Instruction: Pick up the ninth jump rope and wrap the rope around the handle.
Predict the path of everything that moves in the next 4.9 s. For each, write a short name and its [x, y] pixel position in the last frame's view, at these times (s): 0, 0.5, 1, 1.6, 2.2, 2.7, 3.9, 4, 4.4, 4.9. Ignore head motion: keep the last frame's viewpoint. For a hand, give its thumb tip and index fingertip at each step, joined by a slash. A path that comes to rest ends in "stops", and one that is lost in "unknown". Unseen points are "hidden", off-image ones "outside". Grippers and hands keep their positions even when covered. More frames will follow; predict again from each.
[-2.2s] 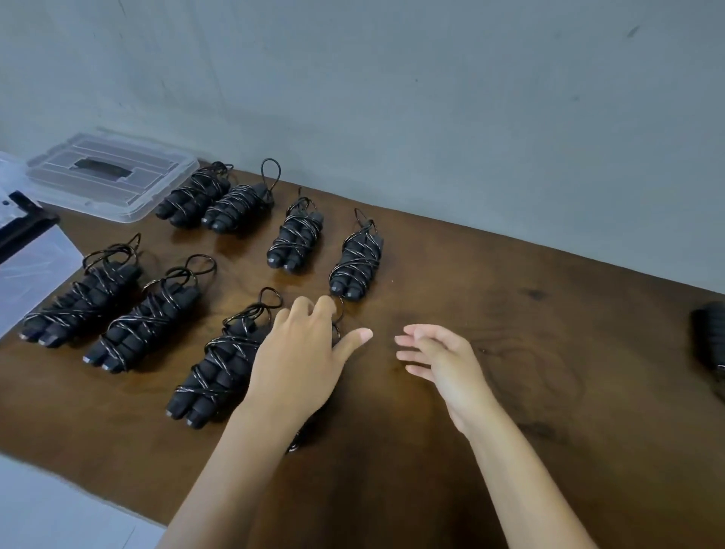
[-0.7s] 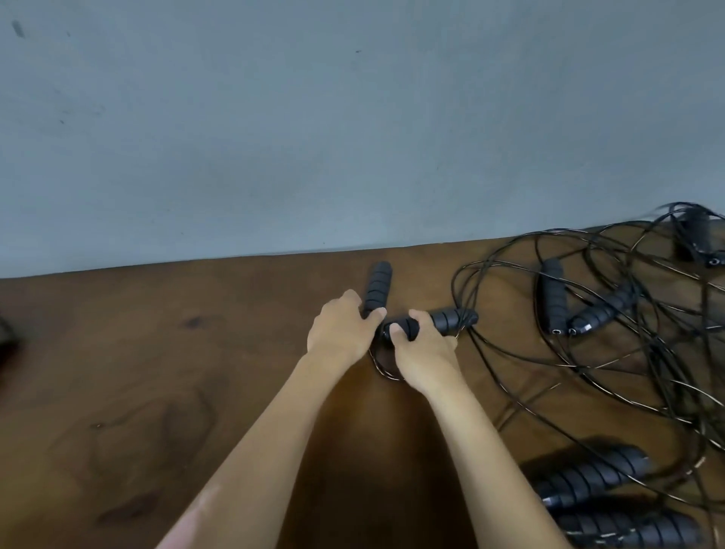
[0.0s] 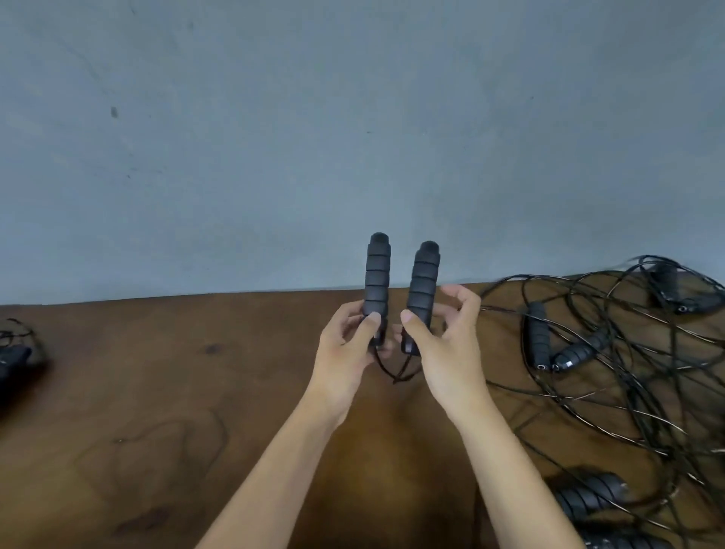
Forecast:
black jump rope with foam handles: [400, 297] [428, 248] [458, 272] [454, 255] [513, 269] [518, 291] [327, 268] [300, 277] [182, 285] [82, 314]
left hand: [375, 317]/[379, 307] [391, 285]/[408, 273] [417, 302]/[424, 273] [473, 302]/[476, 291] [529, 311]/[545, 310] [539, 325]/[561, 335] [381, 273]/[394, 297] [362, 280]/[373, 301] [272, 295]/[282, 314] [187, 318]/[224, 341]
right hand: [406, 311]/[438, 287] [431, 262]/[440, 237] [438, 275]/[450, 245] [441, 254]/[455, 229] [471, 233]/[466, 210] [469, 245]/[459, 223] [357, 396]/[359, 363] [350, 403]/[350, 397] [319, 375]/[337, 378] [231, 322]/[249, 301]

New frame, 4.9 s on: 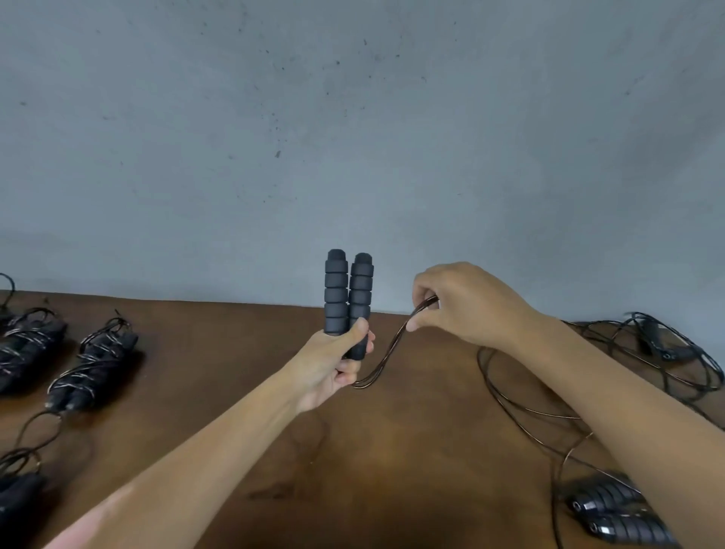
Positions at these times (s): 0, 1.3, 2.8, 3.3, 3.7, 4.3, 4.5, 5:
black jump rope with foam handles: [348, 304] [387, 360] [278, 336] [313, 338] [345, 338] [347, 336] [340, 337] [294, 328]
left hand: [368, 318]/[373, 340] [387, 412]/[372, 419] [295, 340]/[303, 356] [331, 344]/[329, 355] [357, 356]/[331, 365] [349, 358]/[339, 386] [341, 350]/[343, 371] [311, 330]/[318, 339]
right hand: [405, 323]/[420, 309] [386, 313]/[389, 320] [311, 378]/[307, 376] [333, 307]/[309, 304] [319, 294]/[325, 288] [386, 306]/[381, 307] [374, 320]/[381, 329] [358, 346]/[357, 361]

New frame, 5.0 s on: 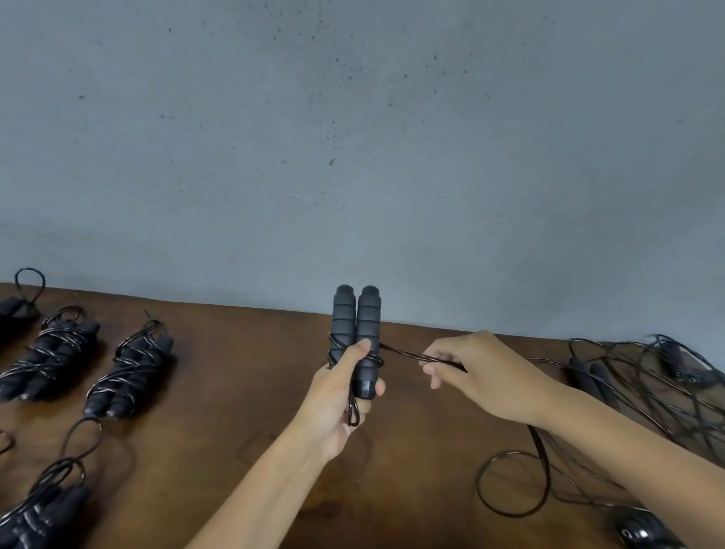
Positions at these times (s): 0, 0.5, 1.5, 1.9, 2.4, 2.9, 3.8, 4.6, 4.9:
black jump rope with foam handles: [355, 341] [356, 337] [430, 359] [419, 349] [357, 337] [358, 346] [409, 362] [360, 338] [349, 341]
left hand: [372, 344]/[373, 353] [372, 337]/[373, 351] [428, 388]/[414, 391] [421, 378]/[411, 397] [372, 343]/[374, 354] [373, 351]/[369, 365] [409, 390]/[399, 398] [372, 350]/[372, 369] [364, 349]/[362, 369]
right hand: [426, 363]/[424, 379] [448, 335]/[442, 345] [421, 284]/[421, 286] [442, 318]/[426, 325] [424, 324]/[416, 333] [434, 308]/[427, 304] [417, 281]/[421, 276] [436, 316]/[424, 320] [424, 334]/[418, 339]

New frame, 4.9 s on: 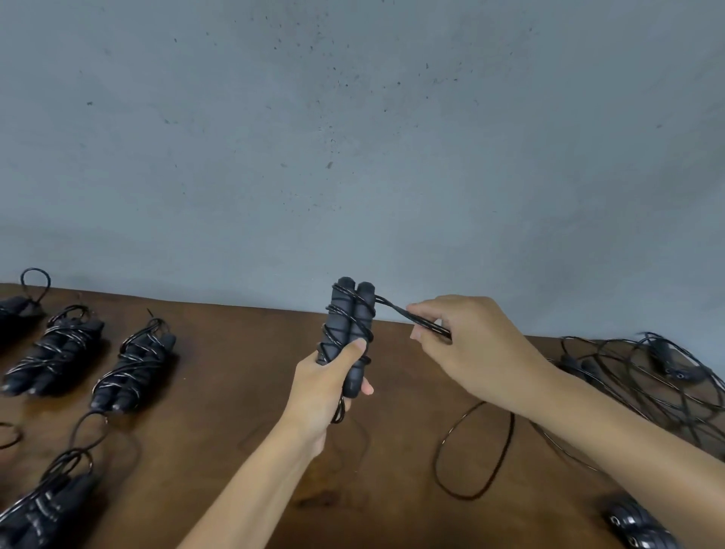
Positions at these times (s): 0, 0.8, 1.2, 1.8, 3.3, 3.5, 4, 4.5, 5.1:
black jump rope with foam handles: [347, 334] [422, 359] [439, 381] [431, 393] [332, 330] [339, 332] [361, 338] [373, 352] [397, 355]
left hand: [361, 342]/[360, 361] [415, 388]/[383, 382] [420, 391]/[414, 351] [418, 413]/[410, 325] [351, 338]/[363, 357] [359, 343]/[383, 374] [381, 362]/[390, 362] [392, 365]/[427, 381] [414, 381]/[420, 375]
right hand: [417, 325]/[413, 330] [424, 333]/[410, 312] [415, 348]/[412, 340] [394, 360]/[410, 363] [357, 399]/[339, 426] [363, 401]/[347, 428] [378, 397]/[361, 412] [380, 402]/[367, 429] [436, 399]/[416, 386]

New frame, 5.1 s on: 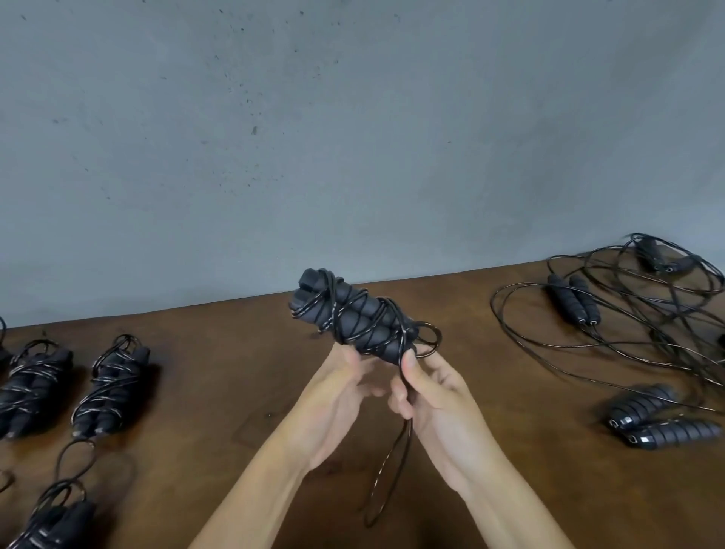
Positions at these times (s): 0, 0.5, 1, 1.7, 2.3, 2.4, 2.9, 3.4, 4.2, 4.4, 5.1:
black jump rope with foam handles: [356, 318] [353, 354] [359, 390] [388, 399] [425, 414] [426, 410] [443, 386] [488, 413] [538, 385] [550, 380] [557, 340]
left hand: [369, 342]/[389, 332] [281, 271]/[364, 338] [413, 353]/[376, 380] [421, 343]/[394, 373] [448, 373]/[446, 380] [448, 366]/[445, 374] [472, 353]/[452, 366] [541, 411]/[496, 403] [589, 360]/[547, 335] [580, 330]/[541, 350] [585, 287]/[551, 291]
right hand: [402, 353]/[383, 344] [414, 364]/[392, 349] [414, 377]/[405, 383] [430, 381]/[417, 365] [462, 382]/[442, 372] [466, 376]/[445, 365] [489, 376]/[500, 413] [517, 362]/[524, 370] [524, 314]/[527, 313] [550, 310]/[552, 315] [573, 292]/[582, 296]

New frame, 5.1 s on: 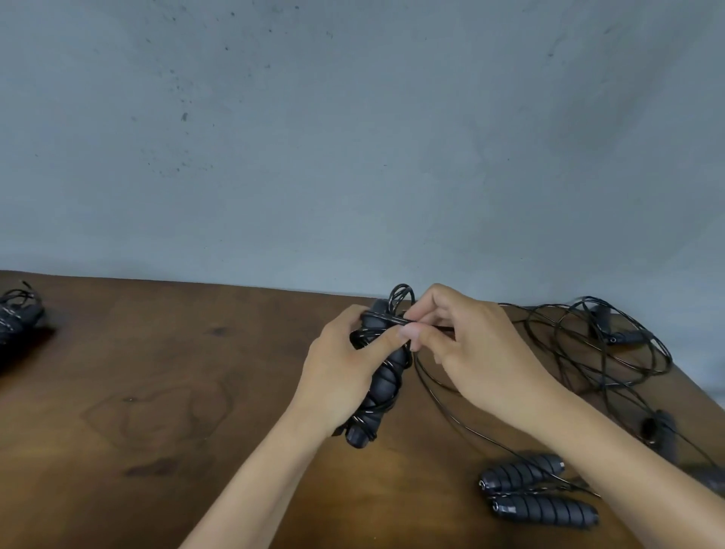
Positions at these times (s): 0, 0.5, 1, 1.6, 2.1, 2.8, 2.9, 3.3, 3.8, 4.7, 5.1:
black jump rope with foam handles: [377, 371] [380, 377] [334, 375] [290, 350] [332, 385] [349, 387] [347, 389] [349, 377] [346, 374] [334, 381] [316, 383]
left hand: [414, 320]/[397, 320] [397, 318]/[403, 327] [343, 307]/[354, 323] [292, 295]/[292, 308] [342, 325]/[347, 343] [356, 338]/[359, 350] [356, 342]/[355, 352] [361, 339]/[353, 344] [364, 347]/[348, 350] [358, 343]/[345, 347] [341, 341]/[328, 348]
right hand: [403, 323]/[409, 329] [406, 319]/[409, 330] [356, 321]/[359, 330] [353, 322]/[337, 327] [399, 327]/[394, 316] [389, 336]/[399, 316] [386, 343]/[389, 325] [385, 342]/[390, 357] [387, 345]/[395, 356] [372, 341]/[375, 337] [365, 318]/[363, 340]

